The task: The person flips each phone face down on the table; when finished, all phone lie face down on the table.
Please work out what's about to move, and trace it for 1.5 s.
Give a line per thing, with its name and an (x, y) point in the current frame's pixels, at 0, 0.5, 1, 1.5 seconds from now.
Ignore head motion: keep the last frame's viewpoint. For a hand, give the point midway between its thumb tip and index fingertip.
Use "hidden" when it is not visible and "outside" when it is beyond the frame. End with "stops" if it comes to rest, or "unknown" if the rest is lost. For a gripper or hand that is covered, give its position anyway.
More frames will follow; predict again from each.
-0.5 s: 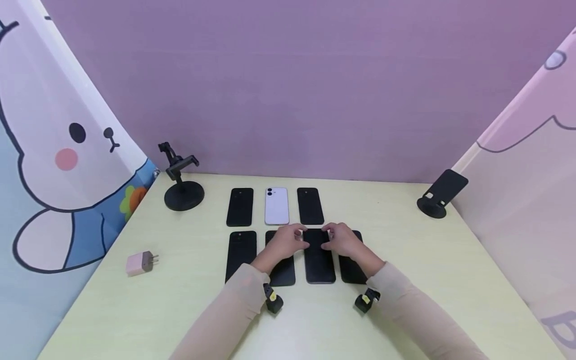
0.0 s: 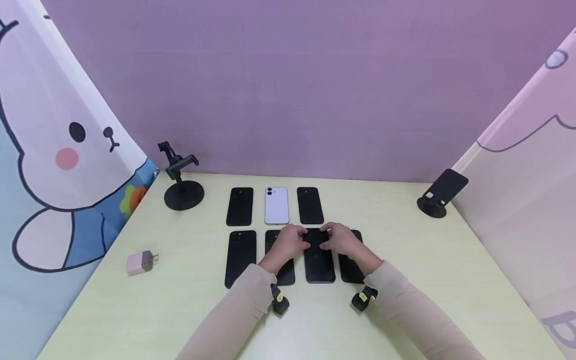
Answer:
left hand: (307, 239) (308, 238) (315, 232) (315, 222)
right hand: (319, 239) (321, 234) (321, 225) (318, 226)

